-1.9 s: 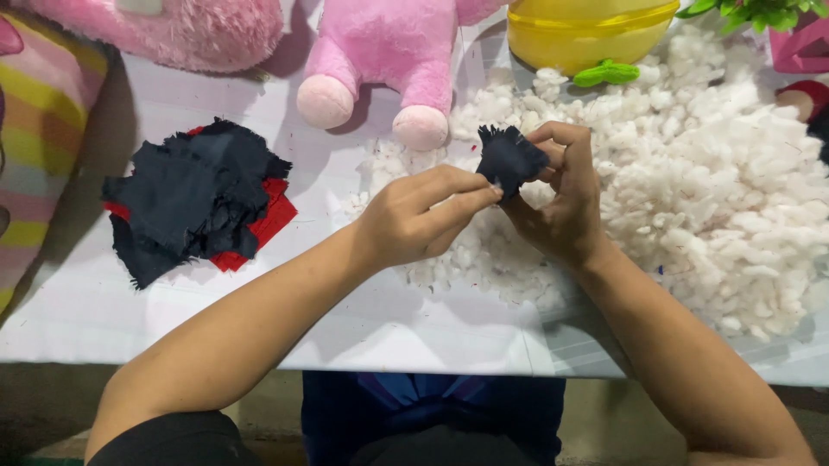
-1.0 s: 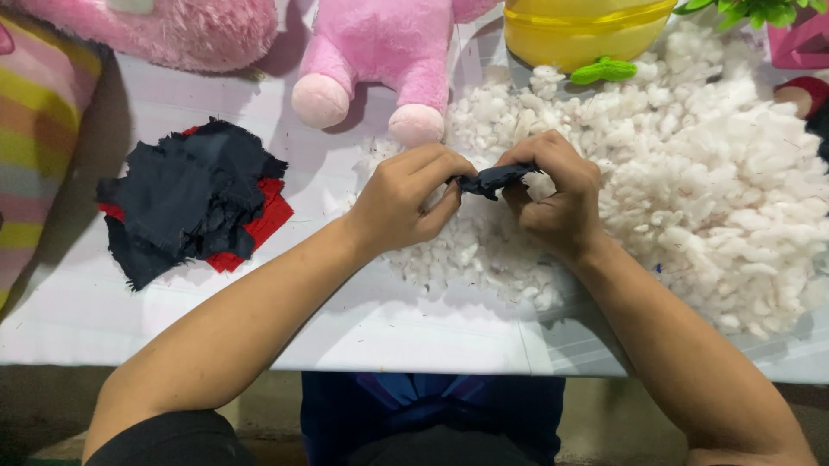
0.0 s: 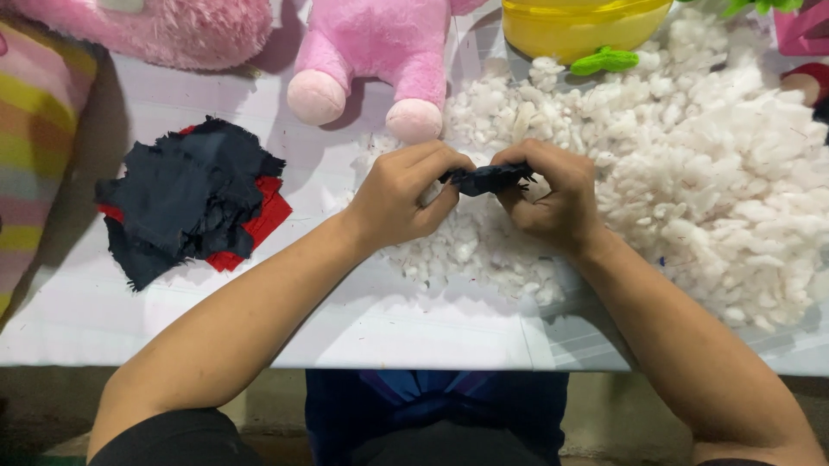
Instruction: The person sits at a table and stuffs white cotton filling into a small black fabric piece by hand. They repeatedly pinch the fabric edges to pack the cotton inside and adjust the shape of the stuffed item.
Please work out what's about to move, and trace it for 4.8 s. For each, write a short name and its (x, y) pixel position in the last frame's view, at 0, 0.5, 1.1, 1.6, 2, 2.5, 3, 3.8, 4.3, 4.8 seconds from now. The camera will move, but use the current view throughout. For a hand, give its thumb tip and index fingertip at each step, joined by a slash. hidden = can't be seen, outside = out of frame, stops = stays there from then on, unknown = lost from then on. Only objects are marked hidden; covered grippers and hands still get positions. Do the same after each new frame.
right hand: (498, 173)/(490, 171) (498, 185)/(483, 184) stops

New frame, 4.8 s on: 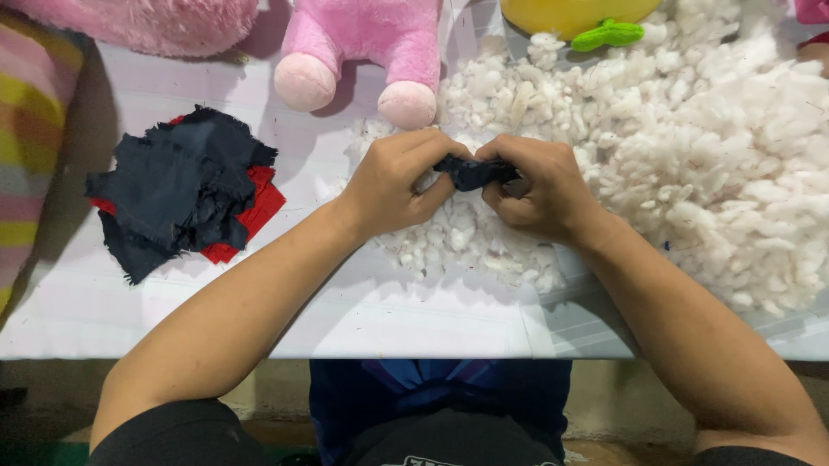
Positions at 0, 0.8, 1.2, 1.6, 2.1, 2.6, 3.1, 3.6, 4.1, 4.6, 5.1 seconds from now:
small black stuffed fabric piece: (477, 172) (506, 151) (509, 148) (506, 151) (501, 158) (499, 157) (498, 159) (496, 159) (490, 163) stops
right hand: (496, 175)/(480, 169) (506, 139)/(502, 133) (510, 139)/(505, 134) (509, 141)/(501, 136) (500, 150)/(491, 141) (499, 152)/(491, 145) (496, 151)/(489, 144) (496, 154)/(487, 147) (492, 160)/(484, 150) stops

